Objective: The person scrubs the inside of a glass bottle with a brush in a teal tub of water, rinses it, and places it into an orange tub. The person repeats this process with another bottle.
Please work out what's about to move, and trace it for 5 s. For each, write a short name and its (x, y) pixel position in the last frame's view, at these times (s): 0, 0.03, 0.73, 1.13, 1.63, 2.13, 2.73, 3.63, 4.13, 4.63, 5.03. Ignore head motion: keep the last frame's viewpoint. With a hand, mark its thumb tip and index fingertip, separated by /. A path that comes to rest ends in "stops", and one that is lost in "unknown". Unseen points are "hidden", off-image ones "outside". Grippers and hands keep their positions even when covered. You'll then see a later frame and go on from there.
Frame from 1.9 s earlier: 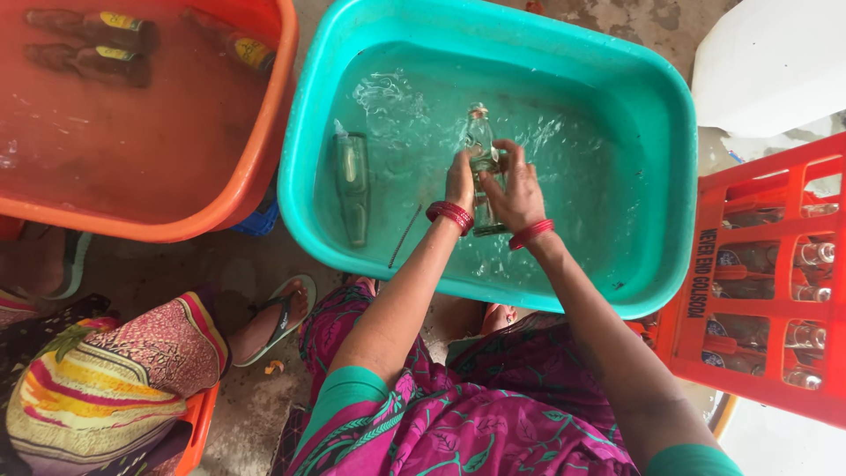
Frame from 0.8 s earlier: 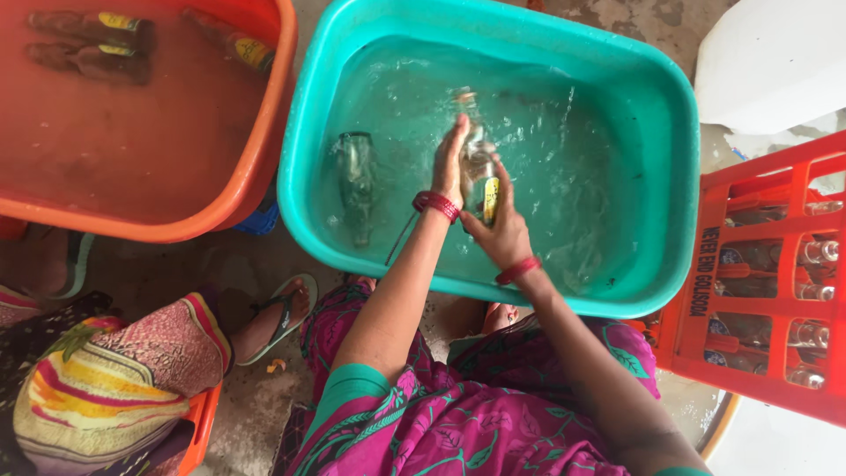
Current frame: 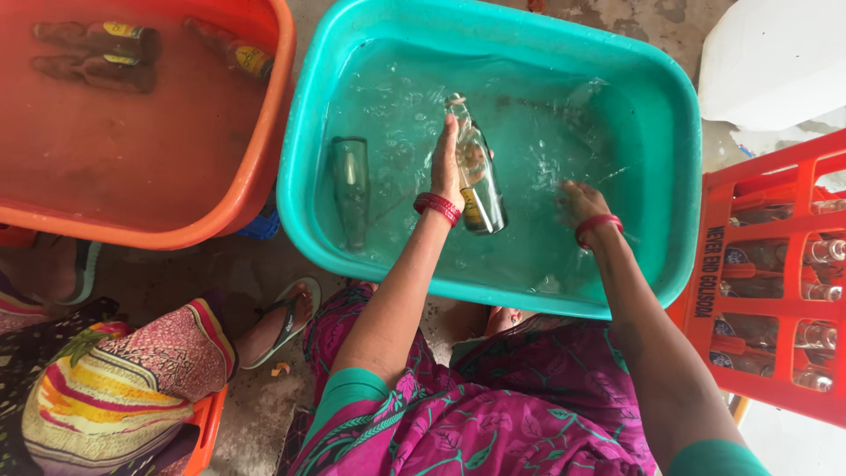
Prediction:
clear glass bottle with yellow label: (473, 169) (474, 171) (477, 177) (483, 179) (465, 180) (472, 164) (474, 172) (479, 186) (477, 177) (482, 172) (477, 167)
left hand: (452, 121)/(470, 126) (453, 122)/(471, 129) (459, 121)/(477, 137) (473, 124)/(483, 138) (433, 123)/(452, 130) (435, 117)/(462, 117) (454, 124)/(462, 124) (471, 136)/(472, 135) (468, 135)/(466, 134) (474, 132)/(477, 128) (478, 125)/(473, 122)
right hand: (566, 176)/(556, 178) (568, 175)/(558, 178) (545, 171)/(542, 169) (511, 163)/(486, 143) (528, 167)/(521, 163) (470, 214)/(493, 152) (514, 199)/(514, 179) (526, 192)/(518, 184) (499, 191)/(479, 162) (507, 198)/(492, 163) (494, 208)/(474, 170)

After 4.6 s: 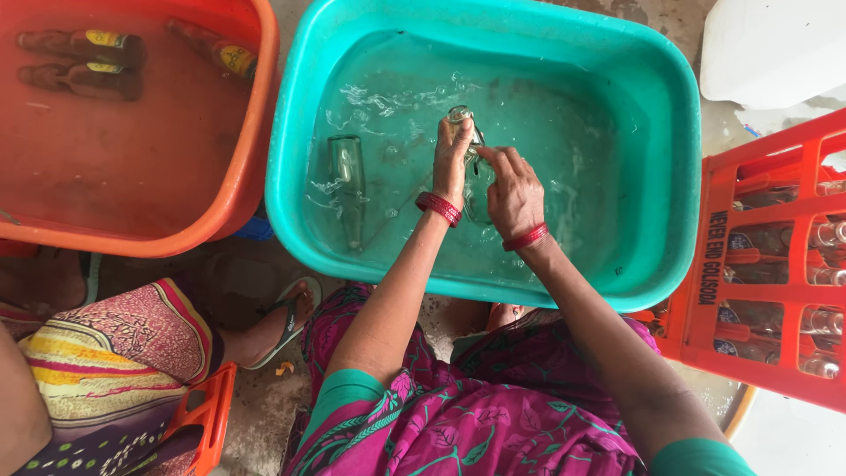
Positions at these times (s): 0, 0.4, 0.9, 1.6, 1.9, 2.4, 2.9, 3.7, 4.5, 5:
clear glass bottle with yellow label: (473, 161) (468, 156) (474, 165) (470, 176) (466, 177) (468, 179) (479, 167) (492, 193) (497, 202) (500, 206)
left hand: (464, 121)/(468, 117) (466, 114)/(463, 111) (432, 105)/(451, 106) (443, 118)/(454, 125) (441, 115)/(457, 126) (444, 115)/(462, 122) (463, 134)/(459, 126) (471, 160)/(453, 150) (471, 171)/(448, 147) (475, 175)/(455, 149)
right hand: (500, 186)/(481, 151) (488, 197)/(464, 160) (479, 205)/(495, 162) (508, 151)/(499, 147) (512, 177)/(504, 162) (495, 175)/(476, 146) (475, 208)/(492, 153) (494, 226)/(501, 180) (488, 228)/(505, 188) (489, 232)/(506, 191)

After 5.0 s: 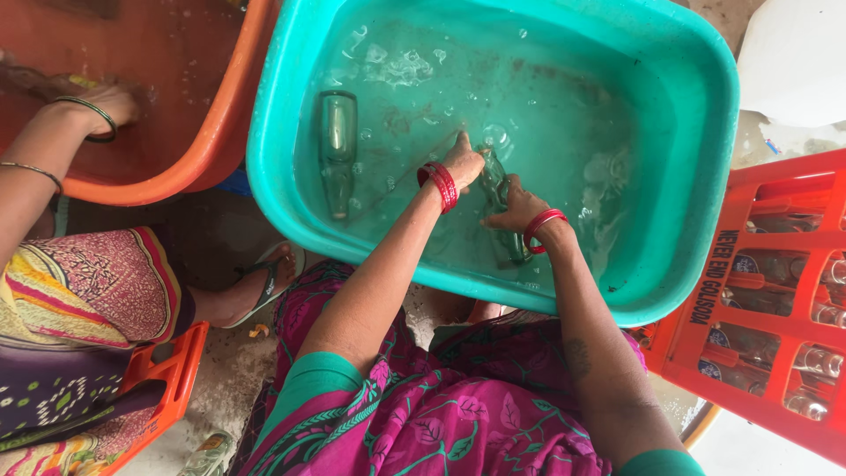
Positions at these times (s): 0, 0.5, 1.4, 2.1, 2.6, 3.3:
clear glass bottle with yellow label: (500, 201) (500, 213) (651, 93) (654, 200) (662, 231) (669, 228)
left hand: (480, 163)/(463, 132) (482, 162)/(464, 133) (442, 178)/(440, 142) (426, 210)/(421, 203) stops
right hand: (484, 226)/(509, 185) (478, 219)/(508, 179) (630, 75)/(646, 47) (615, 205)/(624, 147) (626, 246)/(619, 192) (632, 246)/(626, 205)

